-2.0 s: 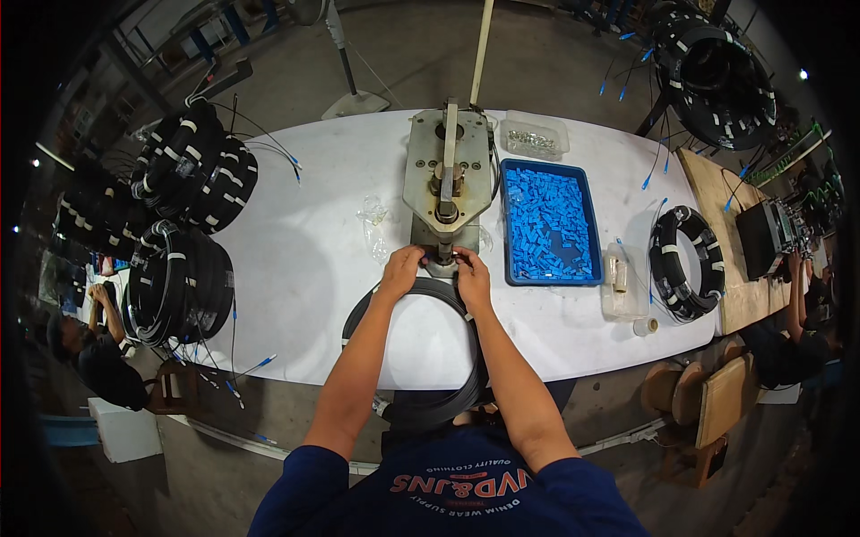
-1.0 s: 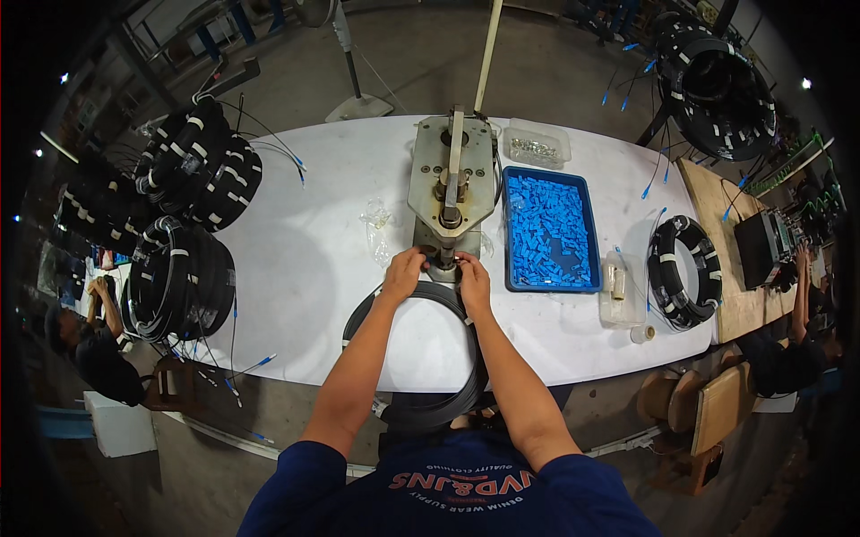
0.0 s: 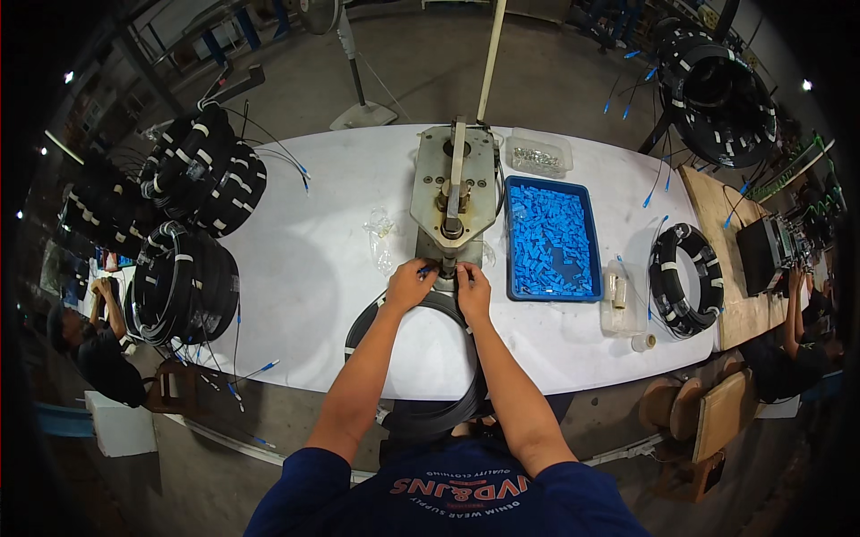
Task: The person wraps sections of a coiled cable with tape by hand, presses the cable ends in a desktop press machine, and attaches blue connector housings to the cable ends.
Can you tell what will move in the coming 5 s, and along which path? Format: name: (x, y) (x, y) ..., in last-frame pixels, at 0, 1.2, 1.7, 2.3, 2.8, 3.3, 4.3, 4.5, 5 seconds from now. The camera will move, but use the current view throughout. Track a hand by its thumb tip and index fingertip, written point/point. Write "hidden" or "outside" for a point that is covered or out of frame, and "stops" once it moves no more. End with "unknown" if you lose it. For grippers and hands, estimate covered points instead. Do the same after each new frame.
left hand: (437, 270)/(434, 266) (437, 267)/(435, 261) (436, 266)/(436, 260) (411, 254)/(430, 251) (427, 265)/(428, 262) (428, 267)/(434, 258) (410, 255)/(423, 251) (434, 268)/(436, 259) (435, 269)/(435, 262)
right hand: (460, 266)/(459, 265) (461, 264)/(460, 263) (461, 264)/(459, 264) (468, 274)/(461, 263) (466, 275)/(464, 260) (466, 275)/(463, 263) (480, 263)/(468, 258) (464, 268)/(461, 263) (461, 267)/(460, 263)

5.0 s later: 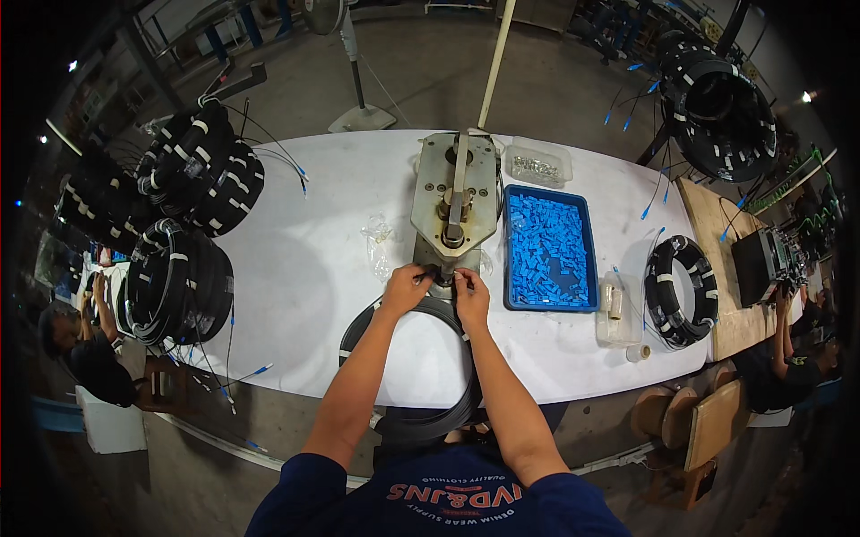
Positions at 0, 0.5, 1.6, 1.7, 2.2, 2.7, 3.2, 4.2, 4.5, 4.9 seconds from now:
black coiled cable with tape bands: (411, 369) (409, 369) (448, 378) (452, 372) (472, 368) (479, 368) (479, 370) (489, 399) stops
small blue connector housing: hidden hidden hidden hidden hidden hidden hidden (507, 372) (508, 391) (502, 394)
left hand: (432, 277)/(432, 270) (434, 283)/(432, 280) (506, 325)/(511, 320) (509, 322)/(513, 315) (503, 304)/(502, 305) (495, 289)/(499, 291) (495, 294)/(499, 295) (486, 367)/(490, 362) (483, 386)/(487, 377) (483, 386)/(486, 376)
right hand: (458, 275)/(457, 271) (460, 280)/(459, 277) (486, 351)/(525, 322) (488, 349)/(527, 316) (502, 329)/(531, 291) (516, 297)/(518, 284) (520, 294)/(524, 287) (499, 374)/(506, 365) (499, 391)/(503, 384) (496, 398)/(501, 385)

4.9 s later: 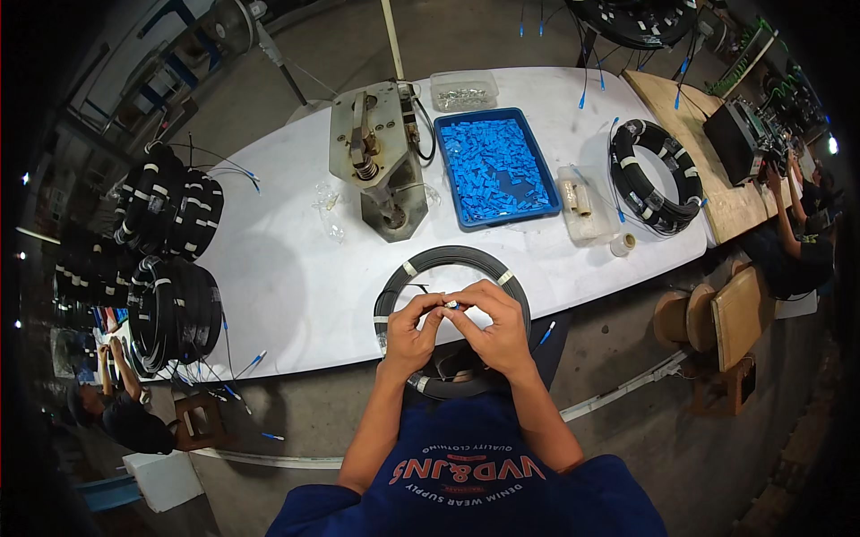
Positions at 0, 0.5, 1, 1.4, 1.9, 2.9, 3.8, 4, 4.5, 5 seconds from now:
small blue connector housing: (454, 307) (446, 307) (449, 304) (448, 306) (454, 290) (450, 299) (448, 291) (450, 295) (442, 298) (435, 301)
left hand: (443, 308)/(444, 298) (440, 311)/(440, 301) (438, 310)/(438, 298) (443, 312)/(440, 299) (443, 308)/(447, 304) (440, 303)/(442, 299) (439, 301)/(438, 296) (441, 305)/(440, 299) (431, 306)/(432, 296) (424, 306)/(427, 299)

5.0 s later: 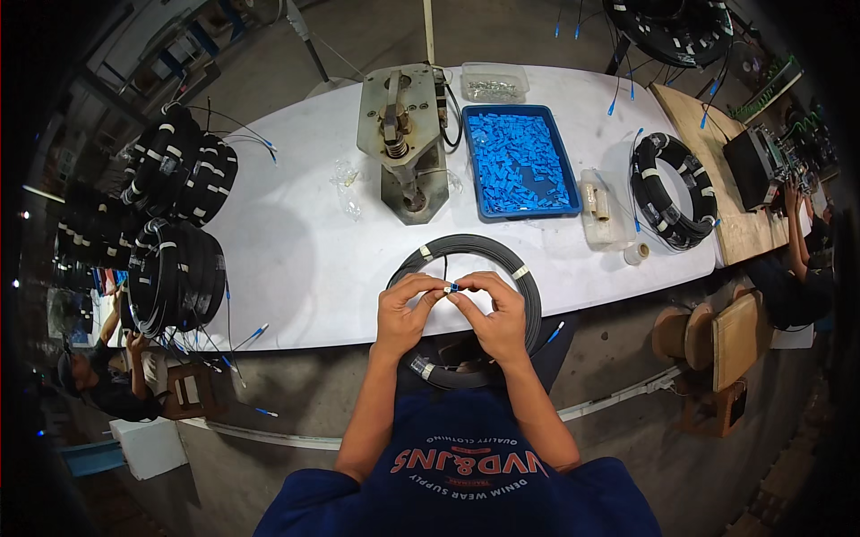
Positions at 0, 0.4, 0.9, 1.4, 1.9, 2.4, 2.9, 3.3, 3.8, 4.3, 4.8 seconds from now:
small blue connector housing: (454, 287) (456, 289) (459, 287) (462, 287) (475, 279) (476, 278) (480, 276) (480, 274) (478, 275) (503, 272) (510, 289)
left hand: (442, 292)/(445, 285) (444, 292)/(446, 286) (448, 286)/(450, 281) (452, 287)/(454, 281) (463, 287)/(459, 280) (458, 290)/(460, 286) (464, 291)/(466, 287) (465, 291)/(468, 289) (463, 289)/(466, 286) (472, 292)/(472, 273) (476, 291)/(479, 282)
right hand: (452, 298)/(457, 284) (455, 298)/(462, 283) (460, 297)/(464, 284) (461, 296)/(467, 282) (468, 288)/(476, 277) (473, 288)/(481, 269) (478, 283)/(481, 269) (473, 282)/(477, 272) (473, 283)/(476, 274) (509, 272)/(506, 258) (511, 294)/(513, 281)

